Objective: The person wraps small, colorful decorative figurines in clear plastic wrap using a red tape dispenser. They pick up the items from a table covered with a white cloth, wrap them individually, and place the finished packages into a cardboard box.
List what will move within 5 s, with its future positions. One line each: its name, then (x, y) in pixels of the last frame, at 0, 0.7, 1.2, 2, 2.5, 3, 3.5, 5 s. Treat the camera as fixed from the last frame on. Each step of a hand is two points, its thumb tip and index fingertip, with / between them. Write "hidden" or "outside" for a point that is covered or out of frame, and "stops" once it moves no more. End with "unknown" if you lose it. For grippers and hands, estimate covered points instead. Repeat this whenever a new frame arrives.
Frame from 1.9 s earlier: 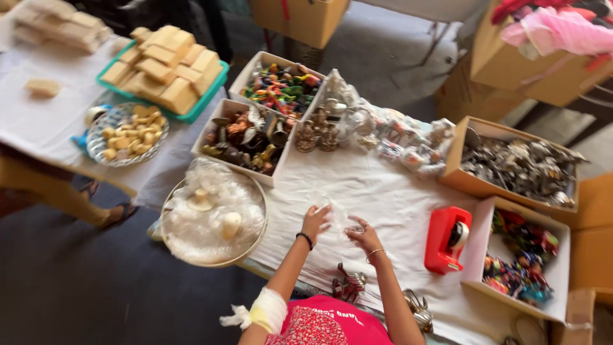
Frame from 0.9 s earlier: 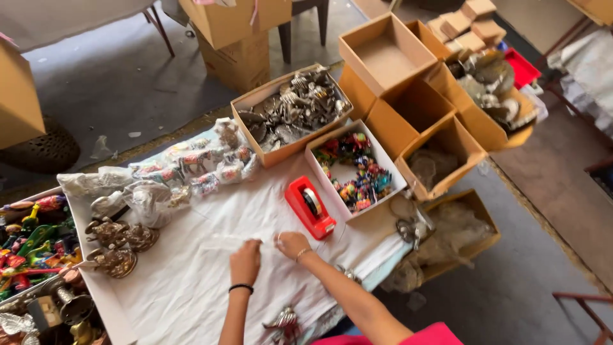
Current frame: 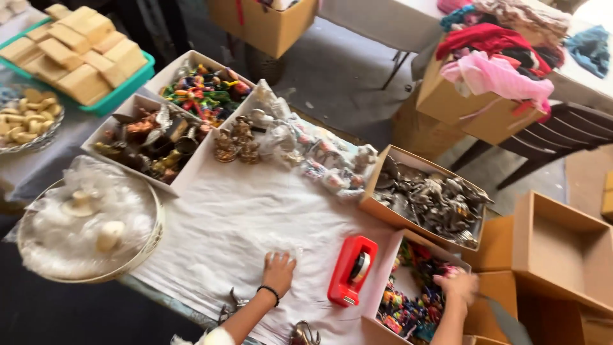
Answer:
clear plastic wrap sheet: (283, 247) (279, 249) (270, 244) (282, 250) (276, 249) (272, 251) (276, 237) (281, 262)
small colorful figurine: hidden (286, 251) (294, 254) (278, 251) (273, 258) (271, 256) (275, 241) (277, 269)
left hand: (292, 269)/(293, 259) (290, 276)/(295, 256) (273, 288)/(282, 267) (273, 258)/(266, 240) (274, 272)/(277, 246) (273, 277)/(264, 259) (285, 264)/(274, 242) (263, 272)/(265, 263)
right hand: (434, 278)/(458, 273) (300, 257)/(288, 248) (287, 252)/(303, 249) (294, 269)/(323, 263) (277, 255)/(283, 251) (291, 253)/(290, 247) (355, 257)/(359, 246) (270, 275)/(289, 260)

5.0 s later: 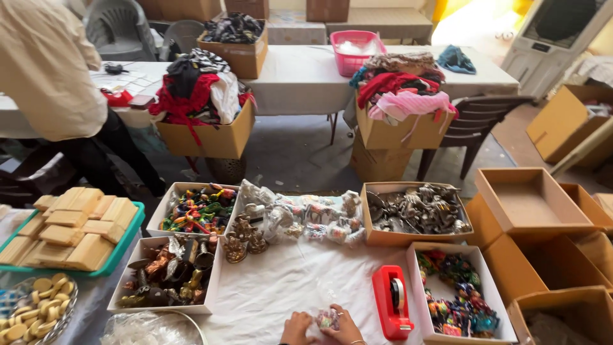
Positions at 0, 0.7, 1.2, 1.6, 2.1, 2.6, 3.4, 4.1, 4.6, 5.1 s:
left hand: (316, 328)/(313, 318) (316, 316)/(319, 313) (321, 315)/(318, 306) (329, 334)/(332, 311) (324, 326)/(330, 309) (321, 313)/(307, 304) (314, 301)/(310, 305) (318, 316)/(316, 302) (312, 318)/(303, 317) (326, 330)/(322, 313)
right hand: (322, 328)/(332, 305) (328, 320)/(334, 316) (330, 315)/(335, 313) (334, 311)/(339, 309) (339, 311)/(340, 299) (331, 319)/(342, 289) (326, 329)/(321, 309) (327, 321)/(323, 300) (322, 305)/(325, 299) (323, 311)/(330, 302)

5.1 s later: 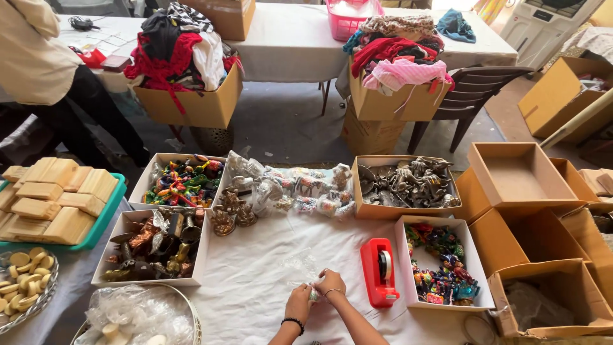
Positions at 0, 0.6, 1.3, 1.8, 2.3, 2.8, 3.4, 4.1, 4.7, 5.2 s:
clear plastic wrap sheet: (310, 285) (310, 276) (320, 290) (321, 291) (313, 287) (317, 292) (316, 290) (315, 287) (320, 289) (315, 290)
left hand: (316, 302)/(312, 286) (318, 301)/(316, 284) (317, 302)/(319, 288) (308, 288)/(314, 274) (307, 295)/(314, 282) (315, 301)/(315, 284) (313, 294)/(312, 281) (314, 291)/(311, 280) (318, 293)/(315, 289) (314, 297)/(315, 291)
right hand: (313, 284)/(320, 276) (302, 283)/(295, 249) (317, 276)/(310, 275) (318, 286)/(313, 280) (315, 300)/(307, 288) (319, 299)/(315, 289) (389, 280)/(396, 277) (387, 299)/(385, 302) (372, 321)/(375, 324) (316, 282)/(320, 291)

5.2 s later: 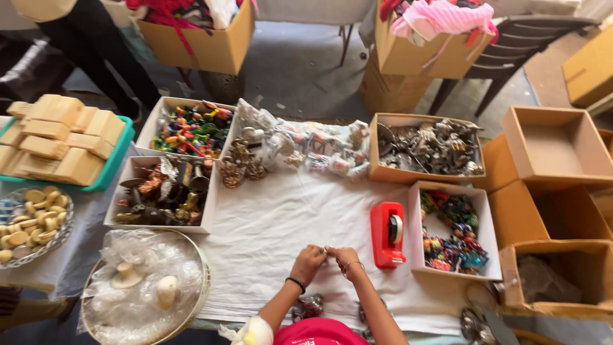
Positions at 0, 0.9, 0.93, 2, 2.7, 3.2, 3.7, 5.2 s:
left hand: (324, 260)/(325, 255) (323, 262)/(324, 256) (324, 262)/(325, 254) (318, 256)/(310, 240) (323, 251)/(323, 245) (330, 250)/(323, 236) (327, 244)/(325, 246) (319, 247)/(322, 248)
right hand: (326, 246)/(330, 254) (327, 256)/(343, 268) (327, 256)/(343, 268) (326, 254)/(326, 248) (335, 258)/(338, 243) (400, 249)/(398, 250) (405, 254)/(399, 259) (324, 256)/(334, 242)

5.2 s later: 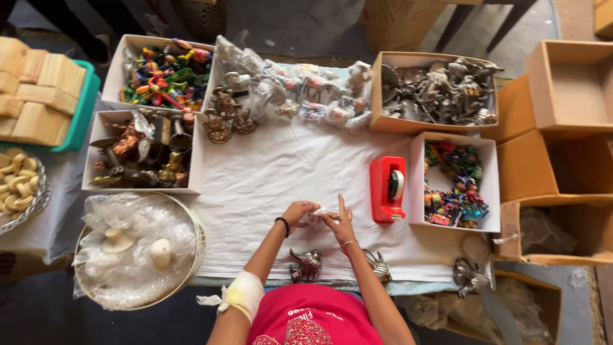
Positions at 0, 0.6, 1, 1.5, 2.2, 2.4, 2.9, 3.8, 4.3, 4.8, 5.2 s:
clear plastic wrap sheet: (318, 216) (316, 214) (323, 212) (318, 222) (329, 228) (325, 230) (330, 221) (331, 215) (332, 219) (336, 220) (338, 222)
small colorful figurine: (317, 217) (316, 214) (323, 212) (318, 222) (329, 228) (323, 230) (330, 221) (331, 215) (332, 219) (336, 220) (338, 222)
left hand: (316, 207)/(319, 208) (316, 207)/(316, 200) (326, 218)/(317, 201) (316, 226)/(312, 192) (319, 235)/(327, 217) (327, 238)/(326, 227) (328, 214)/(326, 203) (334, 215)/(323, 190) (337, 219)/(330, 206) (339, 226)/(334, 210) (342, 231)/(337, 216)
right hand: (321, 217)/(331, 203) (314, 211)/(322, 196) (319, 210)/(328, 190) (323, 216)/(319, 210) (331, 214)/(333, 211) (346, 215)/(345, 211) (407, 207)/(399, 213) (399, 221)/(405, 225) (356, 228)/(372, 212) (334, 206)/(361, 189) (340, 206)/(348, 198)

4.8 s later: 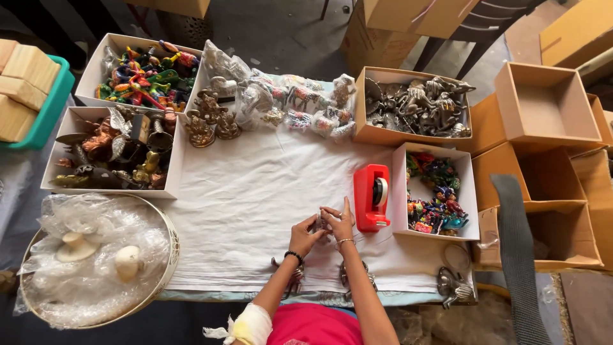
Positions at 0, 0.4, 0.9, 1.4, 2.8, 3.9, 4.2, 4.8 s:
clear plastic wrap sheet: (323, 224) (325, 226) (330, 232) (326, 230) (331, 237) (331, 214) (325, 222) (326, 224)
small colorful figurine: (323, 224) (325, 226) (330, 232) (326, 230) (331, 237) (331, 214) (325, 222) (326, 224)
left hand: (326, 230)/(321, 214) (330, 235)/(325, 220) (334, 241)/(326, 218) (329, 236)/(321, 217) (329, 246)/(329, 228) (322, 226)/(318, 218) (328, 235)/(320, 206) (321, 226)/(320, 219)
right hand: (321, 210)/(347, 194) (327, 210)/(334, 204) (354, 205)/(331, 210) (335, 214)/(330, 208) (324, 225)/(326, 227) (329, 225)/(327, 218) (329, 234)/(327, 215) (325, 233)/(325, 216)

